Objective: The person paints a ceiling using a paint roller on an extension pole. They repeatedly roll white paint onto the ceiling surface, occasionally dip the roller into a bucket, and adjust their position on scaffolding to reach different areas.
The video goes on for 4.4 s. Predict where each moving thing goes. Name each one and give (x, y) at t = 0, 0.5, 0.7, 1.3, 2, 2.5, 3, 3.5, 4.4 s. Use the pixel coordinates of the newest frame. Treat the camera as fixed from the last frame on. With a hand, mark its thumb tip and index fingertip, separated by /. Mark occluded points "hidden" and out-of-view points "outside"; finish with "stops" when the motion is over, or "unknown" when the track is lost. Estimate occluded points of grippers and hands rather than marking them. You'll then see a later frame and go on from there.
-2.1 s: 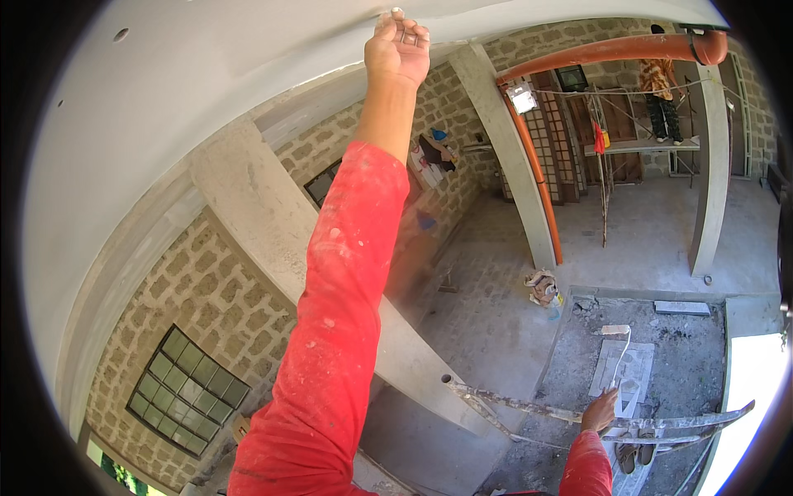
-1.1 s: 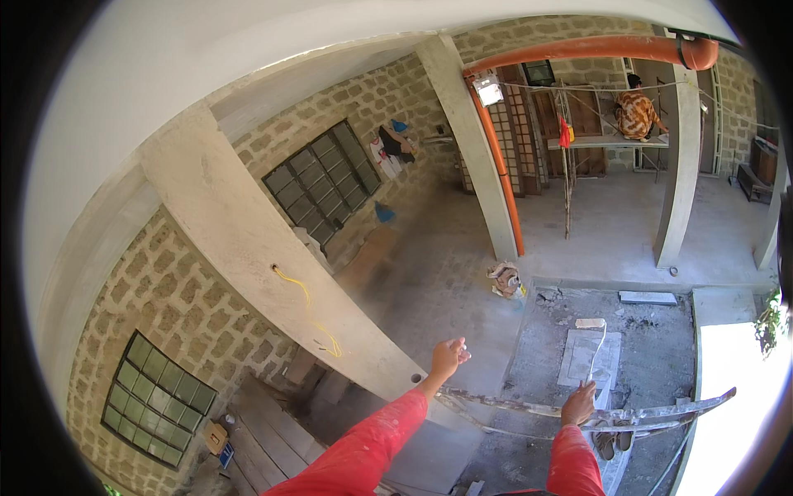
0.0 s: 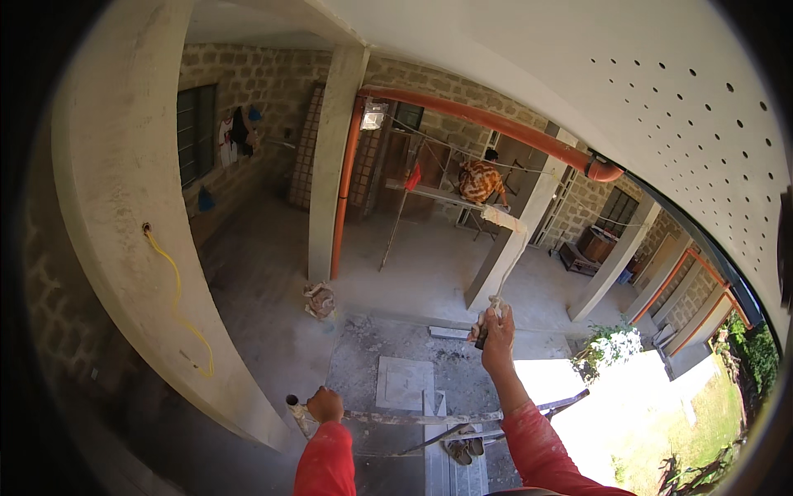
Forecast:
small paint roller with black handle: (508, 272) (499, 94) (480, 71) (486, 47) (473, 63) (475, 27) (508, 4) (515, 25) (570, 67)
right hand: (491, 309)/(488, 300) (486, 113)/(485, 112) (468, 84)/(469, 87) (473, 66)/(475, 72) (461, 67)/(461, 66) (455, 58)/(455, 56) (442, 75)/(474, 48) (457, 79)/(494, 57) (514, 119)/(532, 101)

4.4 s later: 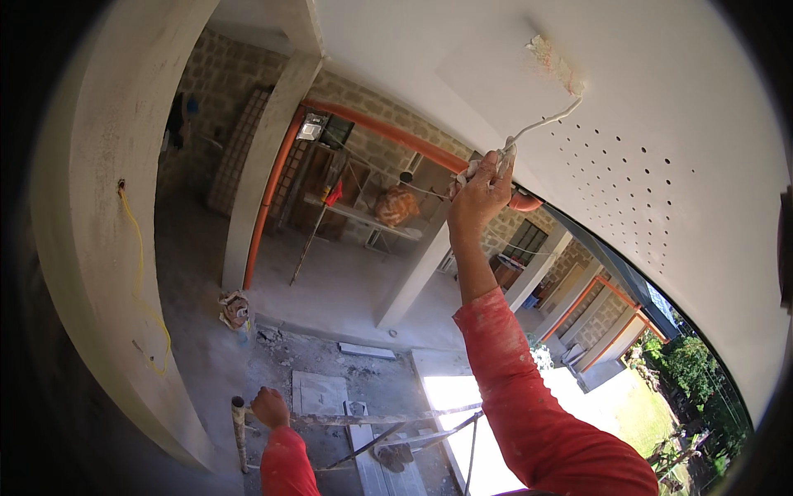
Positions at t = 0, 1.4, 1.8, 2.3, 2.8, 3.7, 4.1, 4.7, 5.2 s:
small paint roller with black handle: (535, 125) (369, 379) (372, 371) (354, 373) (356, 374) (356, 373) (355, 374) (358, 373) (381, 369)
left hand: (268, 390)/(269, 395) outside (324, 85)/(297, 106) (501, 25)/(475, 4) (519, 26)/(505, 14) (511, 46)/(503, 25) (548, 77)/(534, 50) (506, 165)/(474, 136) unknown
right hand: (489, 154)/(500, 143) (366, 401)/(372, 392) (369, 394)/(374, 384) (364, 406)/(367, 390) (364, 403)/(367, 391) (364, 404)/(368, 390) (364, 406)/(367, 391) (363, 402)/(368, 391) (377, 395)/(379, 387)

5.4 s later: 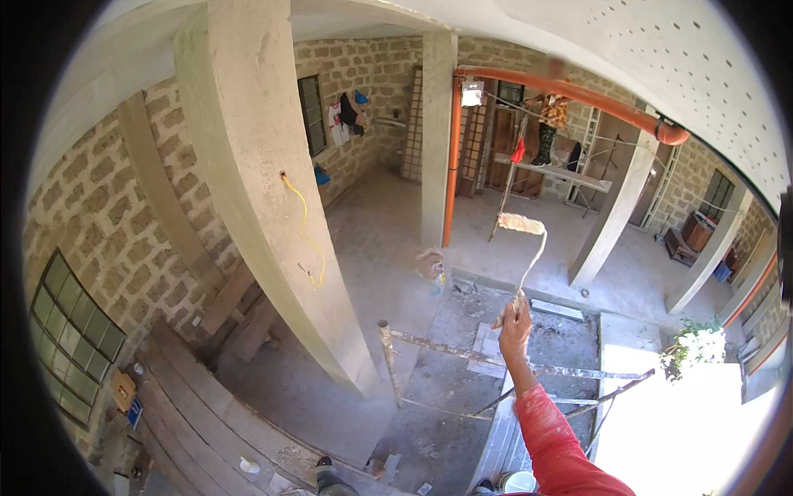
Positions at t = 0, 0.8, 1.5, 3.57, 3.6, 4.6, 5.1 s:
small paint roller with black handle: (527, 270) (517, 19) outside (506, 10) (510, 9) (509, 17) (490, 5)
right hand: (510, 305)/(516, 290) (502, 36)/(500, 33) (451, 27)/(451, 25) (497, 41)/(489, 41) (501, 43)/(492, 42) (496, 52)/(494, 42) (470, 21)/(478, 18)

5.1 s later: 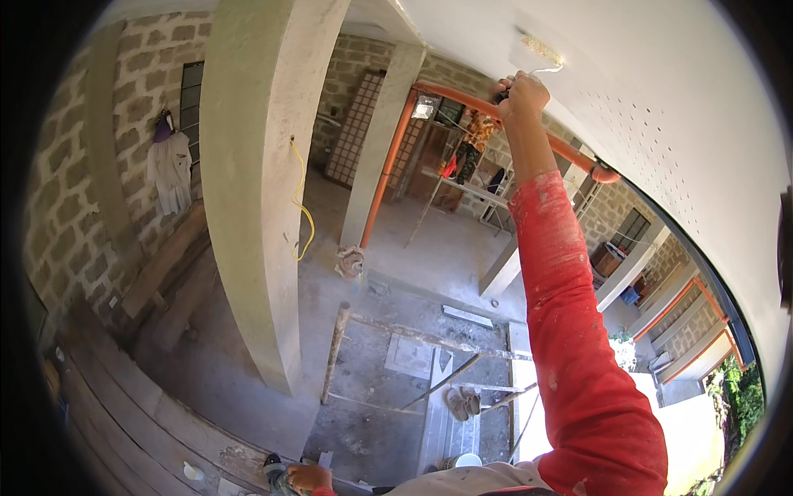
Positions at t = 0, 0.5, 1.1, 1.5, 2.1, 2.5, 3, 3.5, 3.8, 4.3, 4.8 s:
small paint roller with black handle: (535, 71) (530, 58) (521, 64) (531, 90) (578, 107) (593, 116) (590, 115) (520, 311) (514, 350) (538, 339) (564, 422)
right hand: (516, 75)/(523, 76) (504, 66)/(514, 61) (500, 68)/(506, 69) (511, 107)/(509, 103) (560, 122)/(557, 113) (576, 133)/(572, 126) (574, 128)/(570, 123) (509, 344)/(509, 332) (496, 376)/(496, 375) (519, 369)/(522, 365) (543, 436)/(547, 435)

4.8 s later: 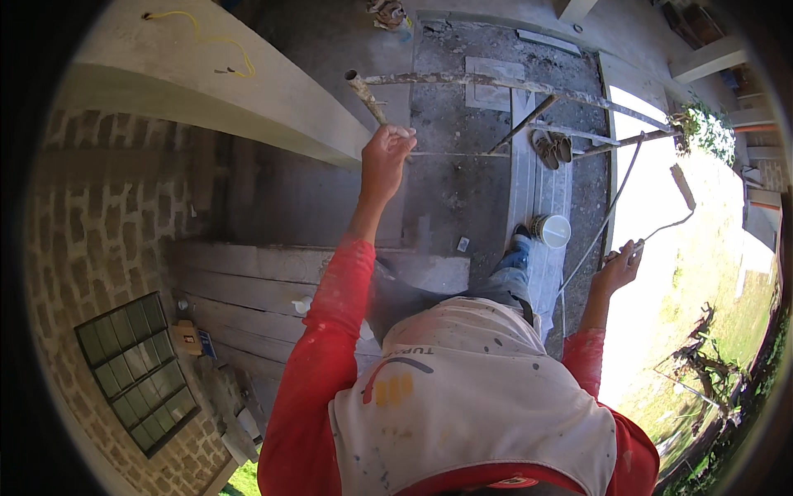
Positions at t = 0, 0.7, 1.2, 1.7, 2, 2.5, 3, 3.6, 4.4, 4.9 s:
small paint roller with black handle: (657, 231) (575, 248) (552, 235) (555, 243) (552, 238) (554, 236) (556, 235) (558, 233) (558, 237) (589, 242)
left hand: (412, 139)/(408, 138) (400, 72)/(388, 66) (355, 57)/(353, 66) (358, 53)/(351, 60) (358, 54)/(349, 61) (352, 55)/(340, 61) (357, 56)/(349, 61) (360, 57)/(351, 59) (364, 59)/(353, 60) (389, 73)/(385, 71)
right hand: (629, 241)/(635, 239) (569, 260)/(569, 259) (559, 236)/(560, 237) (561, 243)/(561, 246) (559, 237)/(560, 241) (560, 238)/(559, 241) (560, 238)/(561, 240) (561, 235)/(562, 238) (560, 238)/(561, 240) (591, 263)/(592, 259)

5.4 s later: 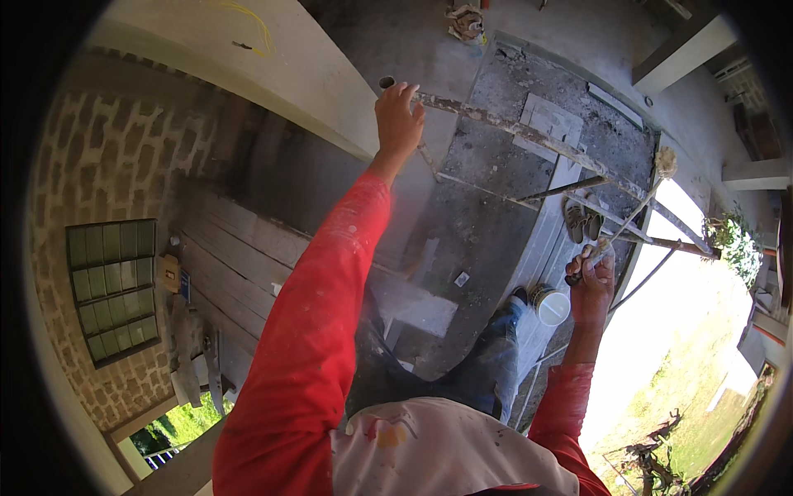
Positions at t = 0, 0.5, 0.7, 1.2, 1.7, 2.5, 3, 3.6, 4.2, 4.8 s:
small paint roller with black handle: (627, 223) (671, 239) (696, 153) hidden hidden hidden hidden hidden hidden hidden
left hand: (423, 105)/(415, 86) (410, 91)/(403, 86) (409, 87)/(405, 82) (411, 89)/(404, 87) (427, 90)/(426, 91) (427, 101)/(427, 104) (422, 98)/(422, 99) (426, 91)/(426, 94) (424, 93)/(428, 97) (427, 98)/(428, 103)
right hand: (589, 261)/(597, 240) (601, 291)/(622, 258) (647, 214)/(651, 180) unknown

